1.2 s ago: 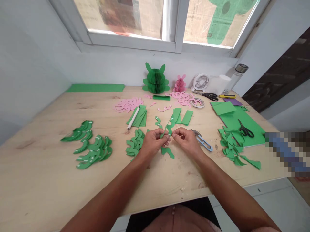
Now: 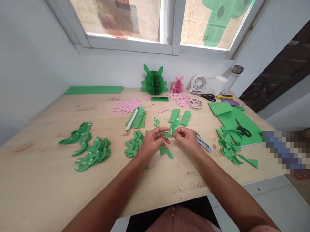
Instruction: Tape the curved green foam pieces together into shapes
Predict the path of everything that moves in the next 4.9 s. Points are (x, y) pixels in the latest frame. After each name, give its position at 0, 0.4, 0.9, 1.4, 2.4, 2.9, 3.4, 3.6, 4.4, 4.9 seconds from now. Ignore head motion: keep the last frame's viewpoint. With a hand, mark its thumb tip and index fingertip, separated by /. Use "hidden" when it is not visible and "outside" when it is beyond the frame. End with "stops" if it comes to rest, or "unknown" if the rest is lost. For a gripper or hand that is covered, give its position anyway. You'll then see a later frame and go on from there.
wavy green foam piece: (172, 130) (171, 131) (173, 134) (171, 140) (174, 140) (174, 148) (174, 151) (174, 151) (176, 146) (178, 142)
wavy green foam piece: (166, 151) (166, 151) (166, 151) (166, 151) (166, 151) (166, 151) (166, 151) (166, 151) (163, 152) (166, 144)
left hand: (166, 140)/(169, 130) (170, 135)/(169, 132) (171, 137)/(170, 134) (171, 136)/(169, 141) (173, 143)/(172, 149) (162, 132)/(163, 134) (162, 134)/(164, 136) (162, 139)/(165, 137) (156, 150)/(162, 149) (157, 145)/(162, 148)
right hand: (172, 134)/(176, 138) (172, 133)/(174, 138) (175, 128)/(178, 133) (173, 130)/(174, 135) (173, 131)/(174, 136) (174, 133)/(175, 138) (172, 138)/(174, 142) (173, 137)/(174, 142) (177, 132)/(177, 137) (180, 128)/(180, 133)

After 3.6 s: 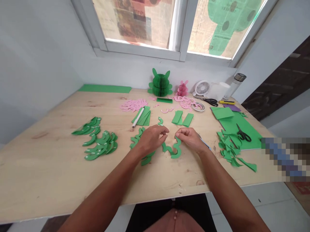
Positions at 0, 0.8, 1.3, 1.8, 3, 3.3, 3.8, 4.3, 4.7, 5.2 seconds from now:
wavy green foam piece: (176, 148) (181, 144) (183, 140) (186, 138) (185, 138) (184, 137) (184, 138) (183, 138) (183, 138) (180, 146)
wavy green foam piece: (168, 149) (166, 149) (169, 142) (166, 146) (169, 144) (167, 146) (167, 147) stops
left hand: (166, 136)/(169, 135) (159, 147)/(165, 147) (161, 142)/(164, 145) (155, 137)/(159, 143) (173, 149)/(173, 143) (164, 141)/(174, 139) (167, 146)/(172, 143) (161, 143)/(173, 141) (162, 144)/(167, 142) (162, 140)/(167, 137)
right hand: (176, 135)/(177, 140) (180, 130)/(180, 135) (183, 127)/(182, 132) (186, 125)/(185, 130) (185, 125)/(185, 130) (186, 125)/(186, 130) (185, 125)/(184, 130) (185, 126)/(184, 130) (184, 126)/(184, 131) (177, 133)/(178, 138)

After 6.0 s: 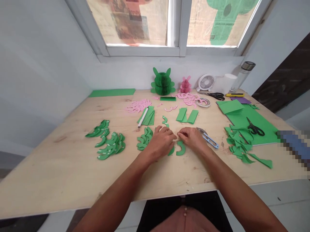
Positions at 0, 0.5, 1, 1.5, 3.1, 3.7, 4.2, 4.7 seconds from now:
wavy green foam piece: (171, 150) (172, 150) hidden hidden (169, 144) stops
left hand: (173, 142)/(176, 142) (174, 143)/(177, 144) (179, 149)/(181, 147) (179, 151)/(181, 148) (172, 128)/(171, 134) (154, 121)/(153, 124) (158, 125)/(158, 127) (195, 147)/(198, 145)
right hand: (179, 134)/(179, 138) (182, 131)/(180, 132) (184, 130)/(181, 133) (182, 131)/(181, 133) (183, 131)/(180, 133) (187, 127)/(183, 128) (202, 117)/(198, 117) (199, 120)/(196, 121)

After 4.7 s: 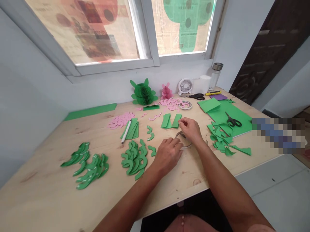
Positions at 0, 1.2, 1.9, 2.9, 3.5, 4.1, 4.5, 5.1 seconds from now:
thin white tape roll: (183, 140) (181, 139) (185, 139) hidden (184, 132) (182, 136) stops
small dark thread snips: hidden (184, 134) (199, 122) (202, 122) (195, 123) (194, 126) (190, 129) (200, 125)
left hand: (181, 151)/(183, 148) (182, 152)/(184, 152) (186, 152)/(190, 152) (193, 142)/(196, 145) (185, 136)/(185, 134) (185, 135)/(184, 134) stops
right hand: (181, 123)/(178, 124) (186, 138)/(185, 133) (195, 123)/(194, 121) (195, 124)/(194, 122) (190, 128)/(189, 124) (185, 131)/(185, 129) (184, 133)/(185, 134) (192, 126)/(192, 127)

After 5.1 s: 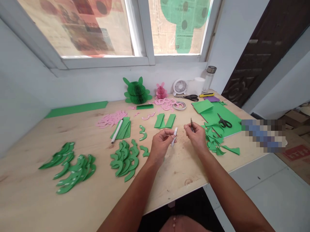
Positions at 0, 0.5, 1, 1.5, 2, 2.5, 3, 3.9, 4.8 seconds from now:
small dark thread snips: (192, 126) (190, 128) (188, 130) (190, 130) (190, 128) (182, 127) (176, 130) (176, 132) (176, 132)
right hand: (185, 126)/(185, 127) (180, 130)/(178, 129) (177, 133)/(179, 135) (179, 132)/(180, 134) (180, 130)/(178, 130) (182, 128)/(174, 125) (176, 131)/(171, 128) (177, 132)/(176, 142) (176, 133)/(176, 142)

